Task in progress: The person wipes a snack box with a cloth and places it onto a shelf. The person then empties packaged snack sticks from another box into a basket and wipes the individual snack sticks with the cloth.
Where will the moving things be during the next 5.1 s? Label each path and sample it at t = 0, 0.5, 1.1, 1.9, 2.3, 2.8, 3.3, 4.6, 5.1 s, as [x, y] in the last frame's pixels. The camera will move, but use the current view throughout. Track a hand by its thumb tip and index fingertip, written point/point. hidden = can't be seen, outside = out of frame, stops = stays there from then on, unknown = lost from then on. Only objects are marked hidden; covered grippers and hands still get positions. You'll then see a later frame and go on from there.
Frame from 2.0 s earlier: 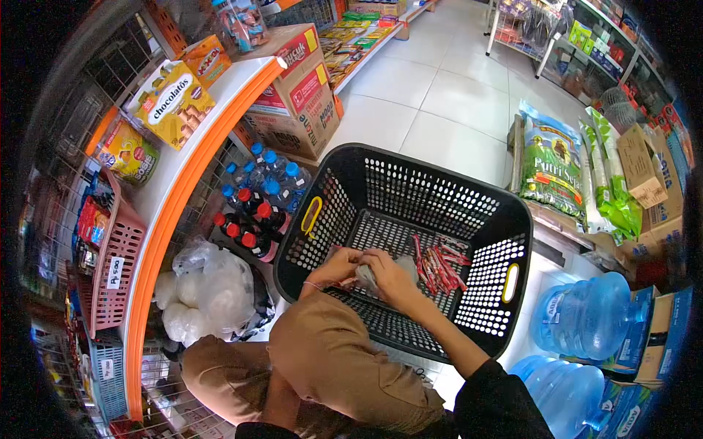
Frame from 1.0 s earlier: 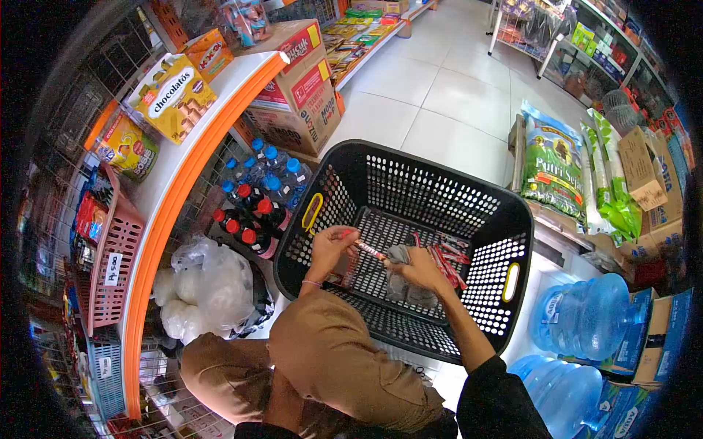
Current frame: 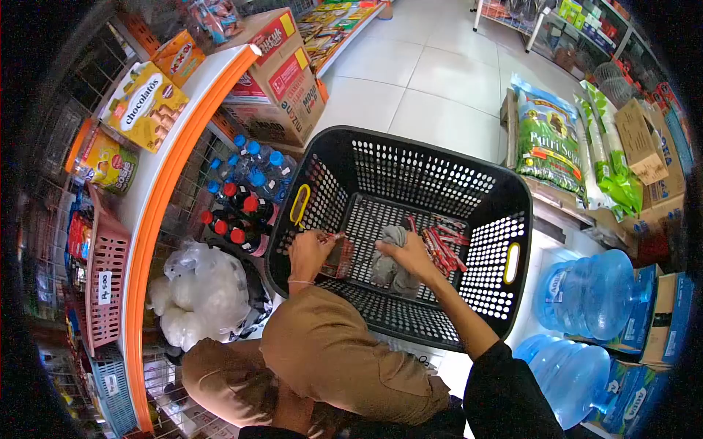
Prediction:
grey cloth: [392, 263] [392, 261] [400, 253] [432, 280] [421, 267] [373, 266] [376, 269] [386, 282] [384, 284]
red snack stick: hidden hidden hidden hidden [407, 232] [355, 227] [364, 249] [373, 256] [368, 259]
left hand: [338, 239]/[322, 239] [334, 253]/[319, 250] [324, 260]/[311, 257] [326, 252]/[320, 253] [338, 244]/[334, 237] [361, 248]/[366, 233] [366, 256]/[370, 259] [370, 253]/[368, 248] [369, 249]/[365, 250]
right hand: [378, 243]/[384, 242] [382, 238]/[386, 234] [392, 230]/[397, 231] [426, 265]/[425, 254] [408, 253]/[405, 235] [366, 245]/[361, 230] [368, 244]/[387, 222] [357, 268]/[369, 269] [355, 271]/[373, 271]

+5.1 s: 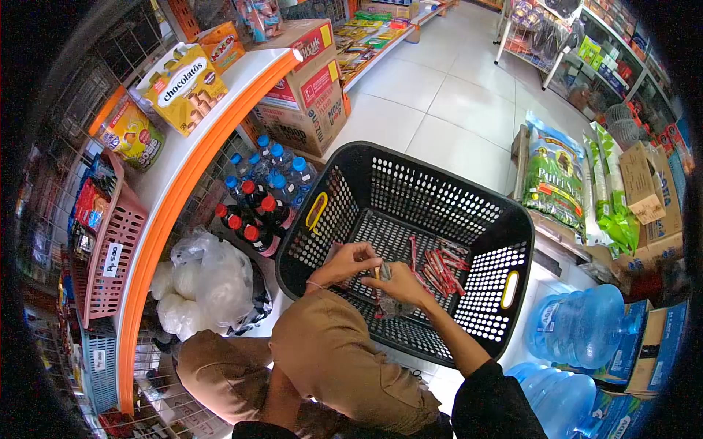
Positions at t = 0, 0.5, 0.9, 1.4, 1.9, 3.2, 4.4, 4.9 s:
grey cloth: [390, 296] [386, 299] [385, 297] [387, 286] [391, 288] [397, 283] [407, 272] [416, 265]
red snack stick: [378, 271] [360, 250] [363, 237] [362, 244] [348, 233] hidden hidden hidden
left hand: [380, 262]/[375, 262] [346, 223]/[344, 225] [370, 242]/[369, 238] [374, 248]/[365, 245] [355, 236]/[350, 236] [331, 263]/[325, 259] [344, 261]/[340, 261] [335, 256]/[336, 253]
right hand: [364, 281]/[380, 284] [363, 283]/[370, 290] [375, 261]/[370, 283] [382, 253]/[381, 266] [375, 267]/[380, 275] [383, 262]/[388, 269] [396, 247]/[400, 258] [409, 239]/[411, 250]

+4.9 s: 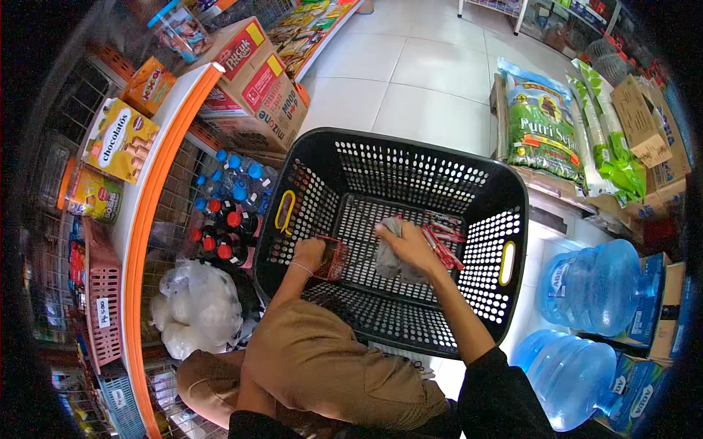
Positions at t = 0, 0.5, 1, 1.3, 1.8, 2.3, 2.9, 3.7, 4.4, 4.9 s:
grey cloth: [392, 254] [437, 237] [436, 289] [425, 287] [365, 282] [347, 272] [351, 267] [356, 261] [351, 267] [365, 267]
red snack stick: hidden hidden hidden [400, 267] [334, 267] [335, 260] [336, 251] [332, 231] [323, 253] [310, 238]
left hand: [316, 254]/[317, 250] [320, 249]/[320, 243] [320, 265]/[319, 257] [323, 260]/[319, 252] [343, 267]/[343, 260] [350, 278]/[351, 271] [334, 255]/[336, 250] [325, 243]/[328, 235] [328, 252]/[325, 236] [286, 234]/[295, 229]
right hand: [378, 227]/[385, 237] [415, 219]/[430, 221] [413, 275]/[416, 271] [408, 275]/[413, 274] [343, 278]/[352, 276] [334, 280]/[344, 249] [352, 276]/[353, 257] [344, 260]/[352, 238] [340, 273]/[342, 250] [361, 239]/[362, 231]

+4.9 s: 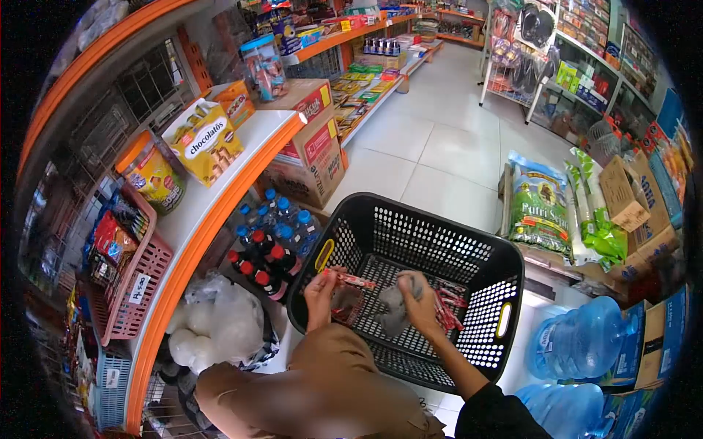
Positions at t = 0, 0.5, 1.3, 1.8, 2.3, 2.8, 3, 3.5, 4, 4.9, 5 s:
grey cloth: [398, 306] [391, 325] [408, 302] [452, 296] [427, 332] [417, 340] [403, 319] [398, 330] [395, 337] [387, 343] [387, 345]
red snack stick: [414, 292] [414, 292] [414, 292] [414, 292] [414, 292] [412, 297] [405, 277] [389, 277] [393, 307] [368, 329] [365, 332]
left hand: [333, 273]/[339, 270] [333, 273]/[334, 270] [342, 312]/[335, 306] [345, 298]/[340, 290] [343, 295]/[338, 288] [345, 294]/[343, 285] [343, 291]/[341, 283] [350, 290]/[352, 282] [390, 300]/[397, 280] [348, 336]/[365, 315] [347, 335]/[365, 314]
right hand: [399, 283]/[399, 278] [385, 310]/[385, 294] [401, 290]/[404, 279] [452, 278]/[455, 269] [420, 319]/[418, 309] [410, 318]/[412, 304] [403, 294]/[408, 285] [391, 307]/[394, 291] [386, 313]/[380, 304] [382, 320]/[374, 319] [382, 321]/[374, 320]

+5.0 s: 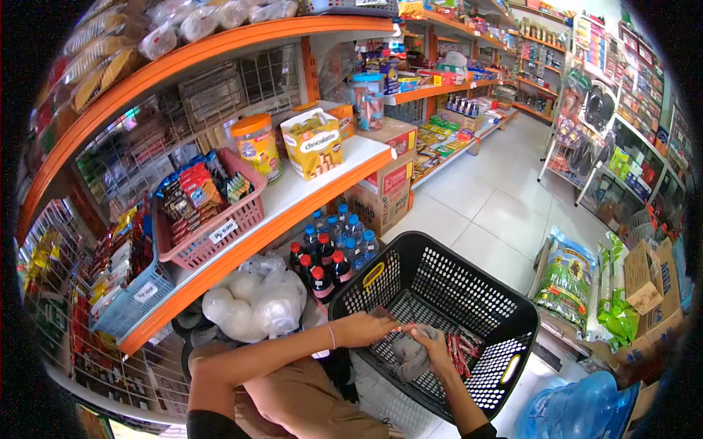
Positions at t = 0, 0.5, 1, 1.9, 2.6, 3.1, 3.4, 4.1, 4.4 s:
grey cloth: [411, 353] [416, 351] [420, 350] [420, 346] [410, 344] [397, 319] [371, 320] [378, 302] [393, 303]
red snack stick: [403, 328] [404, 326] [409, 325] [409, 320] [406, 317] [413, 297] [386, 300] [388, 279] [398, 278]
left hand: [380, 337]/[400, 323] [382, 333]/[399, 322] [390, 335]/[401, 326] [392, 332]/[407, 321] [407, 339]/[406, 320] [397, 338]/[411, 307] [373, 339]/[383, 313] [378, 323]/[384, 293] [402, 326]/[398, 290]
right hand: [414, 331]/[406, 330] [417, 328]/[410, 328] [420, 327]/[414, 326] [428, 322]/[419, 320] [427, 318]/[426, 309] [429, 378]/[457, 336] outside/[422, 438] [402, 429]/[420, 413] [404, 429]/[421, 413]

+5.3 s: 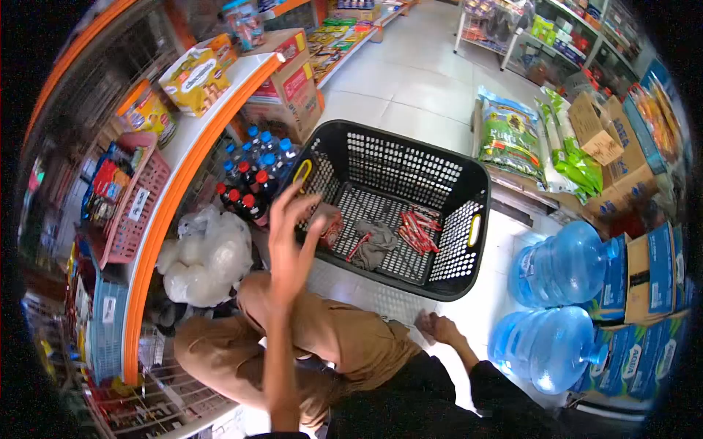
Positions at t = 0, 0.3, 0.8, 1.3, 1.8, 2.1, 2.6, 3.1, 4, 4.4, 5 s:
tan wallet: [426, 327] [480, 334] [452, 348] [438, 353] [462, 348] [450, 334] [450, 349] [446, 347] [446, 347] [443, 350] [440, 351]
left hand: [321, 218]/[316, 198] [331, 319]/[327, 309] [410, 364]/[401, 356] [421, 397]/[423, 395] [420, 355]/[422, 347] [416, 338]/[413, 336] [434, 341]/[433, 338] [426, 343]/[425, 340] [435, 354]/[438, 345] [431, 357]/[429, 340] [419, 351]/[416, 347]
right hand: [424, 329]/[432, 320] [484, 327]/[476, 322] [466, 340]/[459, 344] [438, 374]/[439, 352] [462, 362]/[461, 345] [441, 353]/[443, 334] [441, 364]/[447, 351] [436, 360]/[434, 349] [444, 359]/[437, 344] [437, 365]/[434, 344] [447, 364]/[438, 347]

